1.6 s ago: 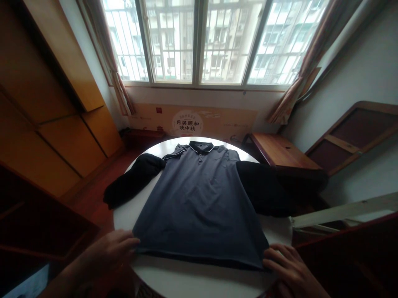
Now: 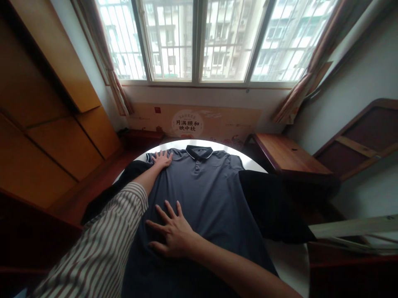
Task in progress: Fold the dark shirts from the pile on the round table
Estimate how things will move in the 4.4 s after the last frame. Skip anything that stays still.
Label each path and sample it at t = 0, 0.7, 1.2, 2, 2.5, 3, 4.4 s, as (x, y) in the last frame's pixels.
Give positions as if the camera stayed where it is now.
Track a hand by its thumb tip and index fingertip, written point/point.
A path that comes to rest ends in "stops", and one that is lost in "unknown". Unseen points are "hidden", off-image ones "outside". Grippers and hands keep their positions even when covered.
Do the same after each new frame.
left hand: (172, 153)/(165, 151) (186, 160)/(182, 154) unknown
right hand: (148, 249)/(146, 222) (151, 248)/(148, 226) (231, 162)/(240, 154) (210, 160)/(215, 155) unknown

